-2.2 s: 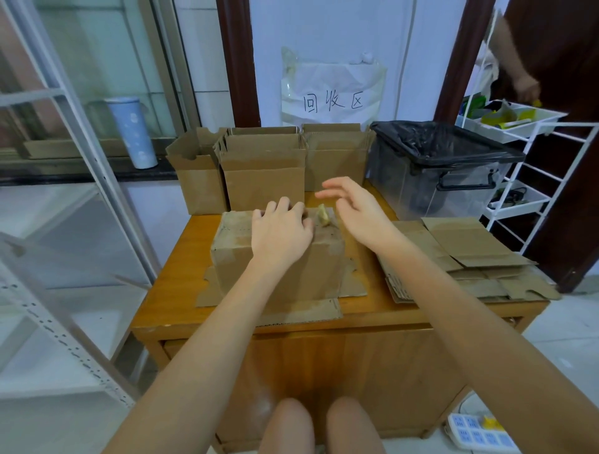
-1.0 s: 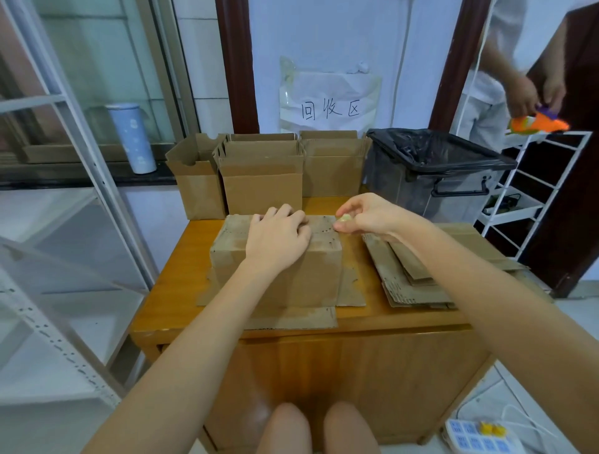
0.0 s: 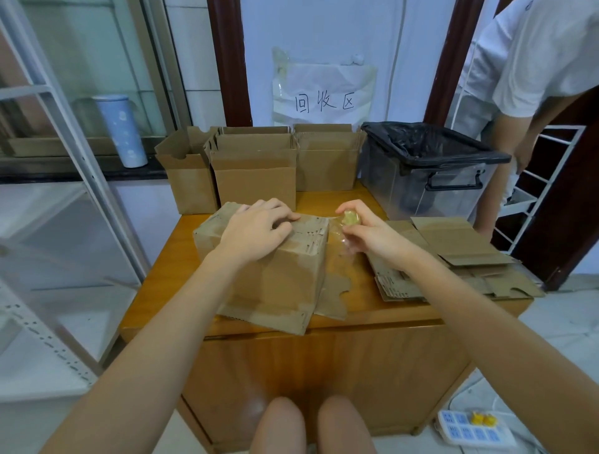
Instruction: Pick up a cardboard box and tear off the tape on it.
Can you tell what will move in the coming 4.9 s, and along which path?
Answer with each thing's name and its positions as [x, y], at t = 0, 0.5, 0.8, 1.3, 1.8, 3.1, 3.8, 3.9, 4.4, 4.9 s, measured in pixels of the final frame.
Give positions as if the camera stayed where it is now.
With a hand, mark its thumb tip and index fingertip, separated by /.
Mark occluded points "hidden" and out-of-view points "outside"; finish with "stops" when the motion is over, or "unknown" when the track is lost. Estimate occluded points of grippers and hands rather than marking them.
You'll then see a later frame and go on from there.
crumpled strip of clear yellowish tape: [350, 219] [347, 233] [345, 231] [345, 230] [335, 229] [333, 223] [337, 235] stops
right hand: [342, 228]/[333, 216] [336, 219]/[323, 226] [341, 238]/[336, 218] [342, 233]/[347, 220] [343, 225]/[332, 219] [339, 218]/[325, 217] [333, 229]/[335, 229] [333, 232]/[336, 232] [331, 226]/[326, 227] [337, 244]/[338, 229]

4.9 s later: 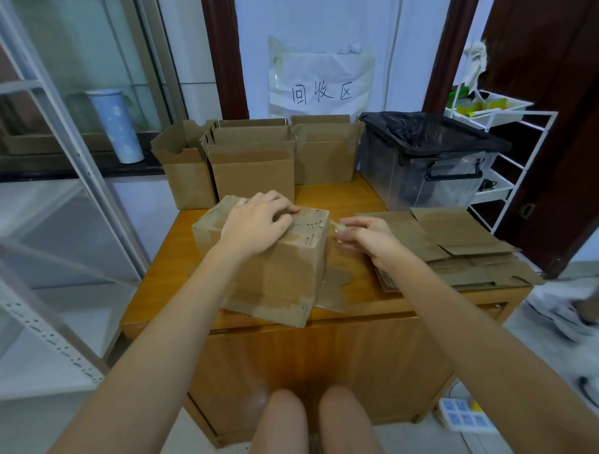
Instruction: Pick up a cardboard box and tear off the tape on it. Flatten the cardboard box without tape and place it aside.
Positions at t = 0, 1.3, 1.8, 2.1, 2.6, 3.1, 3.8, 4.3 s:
worn brown cardboard box: [267, 258] [297, 223] [302, 215] [302, 214] [302, 214] [300, 220] [296, 237] [297, 239]
crumpled strip of clear yellowish tape: [339, 227] [397, 157] [429, 114] [420, 127] hidden hidden hidden hidden
left hand: [288, 210]/[297, 207] [324, 179]/[314, 194] [326, 174]/[317, 188] [327, 174]/[317, 187] [325, 175]/[318, 189] [327, 178]/[320, 183] [271, 195]/[264, 180] [268, 229]/[239, 204]
right hand: [337, 236]/[338, 221] [406, 153]/[407, 152] [432, 113]/[439, 114] [424, 124]/[427, 125] [428, 129]/[423, 135] [387, 121]/[383, 127] [306, 208]/[310, 187] [326, 221]/[343, 189]

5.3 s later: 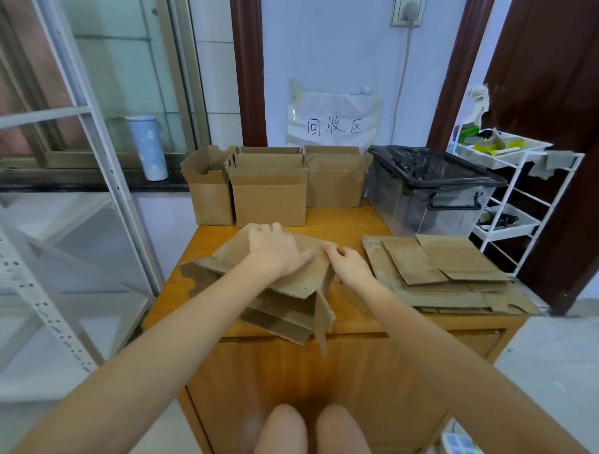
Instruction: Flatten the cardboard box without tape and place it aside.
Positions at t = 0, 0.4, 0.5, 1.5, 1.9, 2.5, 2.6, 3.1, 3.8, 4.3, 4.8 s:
worn brown cardboard box: [271, 278] [275, 277] [273, 278] [283, 275] [282, 267] [276, 262] [274, 262] [273, 263] [279, 267] [275, 286] [279, 286]
left hand: [316, 246]/[284, 242] [299, 272]/[291, 242] [287, 276]/[287, 246] [342, 294]/[295, 266] [326, 286]/[309, 258] [305, 264]/[295, 260] [305, 265]/[295, 261] [307, 270]/[299, 263] [284, 276]/[304, 265] [281, 290]/[282, 273] [262, 283]/[262, 266]
right hand: [327, 241]/[332, 250] [321, 267]/[314, 269] [317, 283]/[305, 279] [325, 317]/[325, 312] [323, 326]/[306, 316] [309, 257]/[324, 243] [314, 254]/[326, 242] [336, 243]/[345, 246] [328, 230]/[319, 221] [299, 295]/[300, 272] [294, 287]/[299, 265]

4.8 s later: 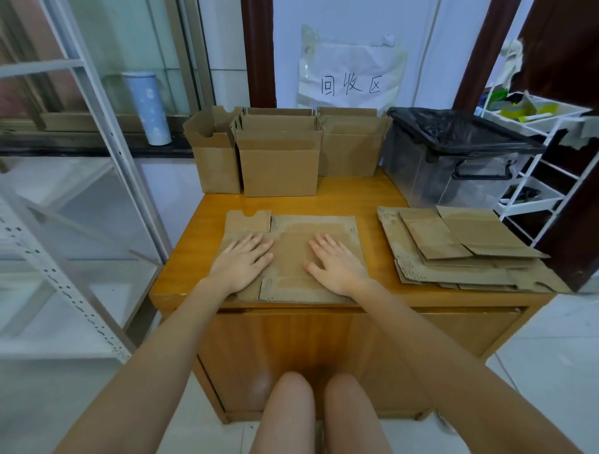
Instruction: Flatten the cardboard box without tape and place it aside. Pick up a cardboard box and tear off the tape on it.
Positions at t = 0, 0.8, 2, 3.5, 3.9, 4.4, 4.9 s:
worn brown cardboard box: [290, 257] [338, 216] [455, 248] [477, 238] stops
left hand: [272, 254]/[271, 236] [300, 196]/[268, 191] [440, 239]/[412, 223] [356, 198]/[341, 184] [281, 204]/[267, 181] [261, 199]/[241, 176] [261, 192]/[239, 174]
right hand: [305, 259]/[310, 237] [380, 200]/[399, 202] [487, 238]/[500, 226] [397, 196]/[399, 192] [313, 189]/[323, 176] [301, 195]/[313, 188] [299, 188]/[322, 177]

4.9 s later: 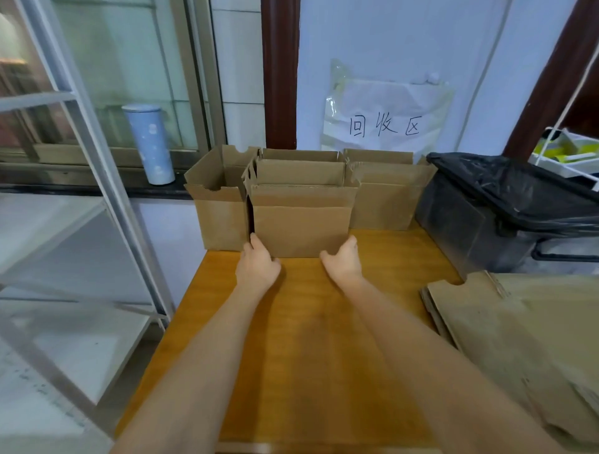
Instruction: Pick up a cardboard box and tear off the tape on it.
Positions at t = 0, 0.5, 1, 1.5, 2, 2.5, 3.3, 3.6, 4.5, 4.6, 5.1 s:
brown cardboard box with taped bottom: [301, 219] [308, 235] [326, 262] [353, 291] [413, 326] [385, 371] [350, 364] [346, 365] [363, 385] [365, 384] [372, 386]
left hand: [276, 255]/[250, 231] [275, 268]/[253, 249] [275, 298]/[261, 270] [282, 291]/[269, 270] [339, 327]/[292, 261] [349, 368]/[299, 286] [323, 411]/[265, 326] [353, 406]/[269, 326] [336, 381]/[332, 341] [334, 377]/[332, 342] [347, 378]/[341, 348]
right hand: [323, 250]/[350, 236] [334, 262]/[357, 248] [362, 289]/[383, 273] [416, 311]/[432, 271] [525, 277]/[529, 335] [465, 283]/[471, 286] [396, 295]/[392, 271] [364, 302]/[357, 285] [378, 399]/[361, 355] [383, 405]/[368, 358] [396, 388]/[381, 357]

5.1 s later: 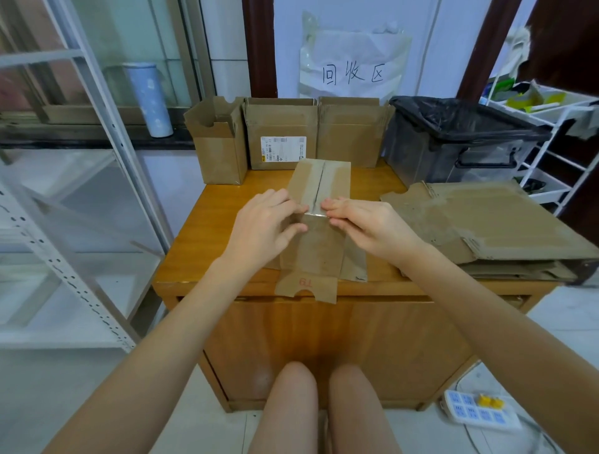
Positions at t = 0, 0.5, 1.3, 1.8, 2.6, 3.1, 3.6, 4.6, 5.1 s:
left hand: [305, 227]/[301, 209] [325, 228]/[303, 214] [316, 218]/[315, 215] [334, 221]/[316, 211] [316, 217]/[307, 218] [299, 212]/[305, 202] [304, 218]/[291, 203] [293, 213]/[293, 203] [307, 220]/[294, 204]
right hand: [332, 222]/[326, 211] [333, 219]/[329, 214] [332, 224]/[325, 207] [333, 217]/[330, 212] [334, 208]/[335, 209] [308, 222]/[315, 203] [310, 205]/[318, 208] [303, 245]/[317, 206] [303, 230]/[317, 214]

